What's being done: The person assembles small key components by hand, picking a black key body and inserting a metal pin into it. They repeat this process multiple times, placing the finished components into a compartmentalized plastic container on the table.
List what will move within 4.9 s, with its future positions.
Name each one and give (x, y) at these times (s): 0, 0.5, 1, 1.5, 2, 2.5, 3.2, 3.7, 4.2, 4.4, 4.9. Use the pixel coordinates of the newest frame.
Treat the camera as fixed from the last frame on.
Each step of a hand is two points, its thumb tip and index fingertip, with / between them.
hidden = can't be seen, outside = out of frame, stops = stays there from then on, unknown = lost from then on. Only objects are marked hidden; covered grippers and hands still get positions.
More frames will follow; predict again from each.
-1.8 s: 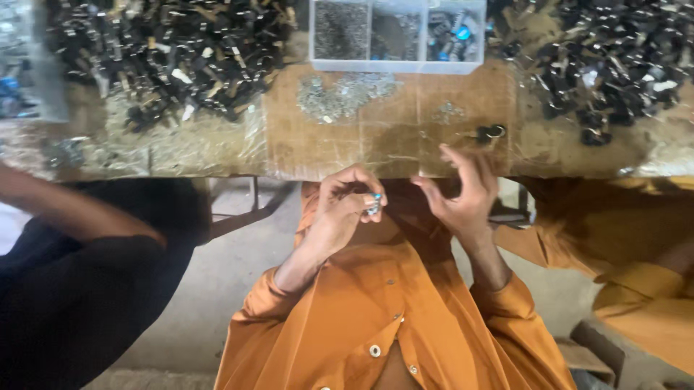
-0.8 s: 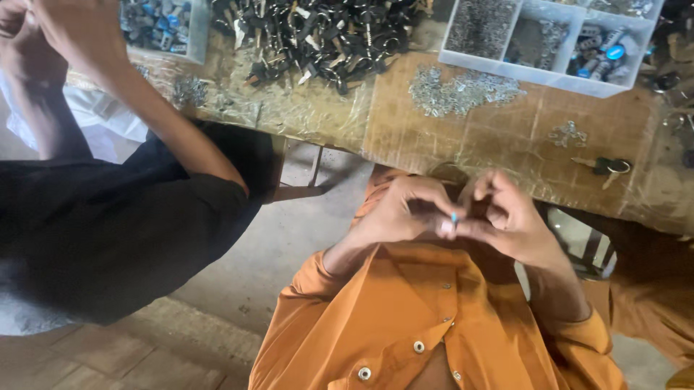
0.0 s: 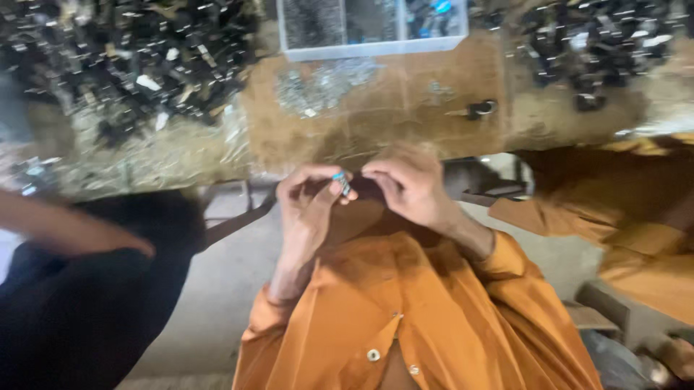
blue-capped lock cylinder: (343, 183) (326, 181) (341, 181) (339, 191) (328, 217) (278, 201) (311, 191) (345, 183) (360, 184) (360, 192) (344, 182)
left hand: (336, 182)/(336, 172) (320, 181)/(318, 170) (337, 187)/(336, 170) (338, 194)/(339, 176) (329, 217)/(321, 206) (273, 201)/(270, 192) (307, 194)/(305, 181) (348, 191)/(346, 171) (358, 191)/(358, 172) (365, 206)/(364, 190) (339, 189)/(337, 176)
right hand: (374, 169)/(371, 168) (326, 190)/(318, 185) (361, 218)/(352, 218) (352, 183)/(343, 182) (335, 191)/(329, 166) (315, 162)/(296, 131) (353, 177)/(344, 173) (354, 182)/(352, 180) (368, 186)/(367, 179) (367, 203)/(367, 182) (373, 174)/(369, 171)

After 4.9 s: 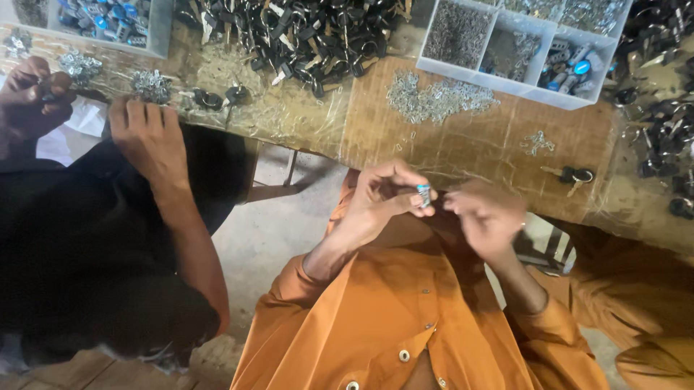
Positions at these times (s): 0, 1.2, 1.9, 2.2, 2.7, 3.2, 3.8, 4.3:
blue-capped lock cylinder: (424, 195) (455, 199) (472, 219) hidden hidden hidden hidden hidden
black-headed keys on a ring: (575, 175) (604, 188) (490, 213) hidden hidden hidden hidden hidden
blue-capped lock cylinder: (580, 68) (580, 68) (580, 68) (580, 68) (582, 69) (539, 26) outside (478, 12)
left hand: (416, 199)/(419, 186) (450, 204)/(455, 190) (462, 219)/(465, 210) (467, 245)/(490, 230) (410, 211)/(423, 202) (437, 144)/(452, 123) outside outside
right hand: (453, 198)/(452, 193) (595, 189)/(622, 181) (493, 225)/(499, 225) (560, 260)/(557, 241) (594, 88)/(593, 73) (506, 96)/(488, 82) (467, 35)/(480, 32) (503, 9)/outside

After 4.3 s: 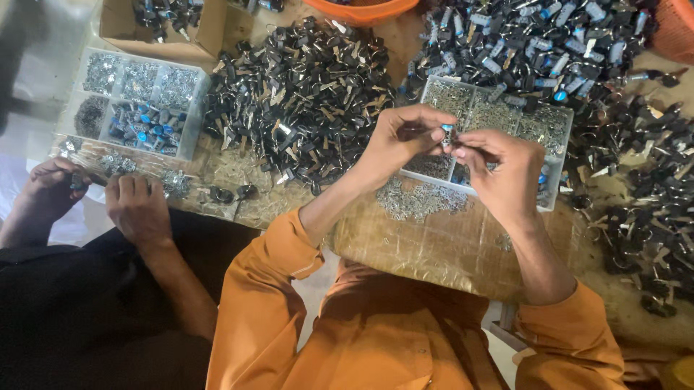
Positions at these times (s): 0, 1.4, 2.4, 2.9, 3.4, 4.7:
left hand: (441, 135)/(453, 120) (444, 143)/(449, 131) (447, 144)/(452, 130) (446, 147)/(450, 135) (446, 148)/(455, 135) (438, 126)/(445, 117)
right hand: (461, 143)/(463, 137) (459, 137)/(475, 142) (463, 141)/(479, 139) (461, 143)/(476, 129) (461, 148)/(479, 130) (455, 142)/(453, 138)

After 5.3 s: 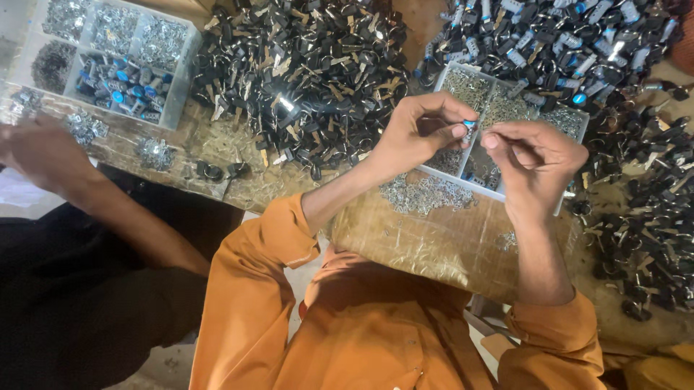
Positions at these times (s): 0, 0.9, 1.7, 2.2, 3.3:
blue-capped lock cylinder: (468, 130) (470, 134) (468, 131) (470, 139) (360, 276)
left hand: (462, 129)/(473, 117) (464, 136)/(474, 126) (461, 131)/(471, 120) (465, 143)/(470, 130) (355, 266)/(365, 249)
right hand: (490, 135)/(497, 125) (480, 137)/(506, 111) (487, 131)/(494, 126) (483, 133)/(507, 128) (643, 261)/(650, 260)

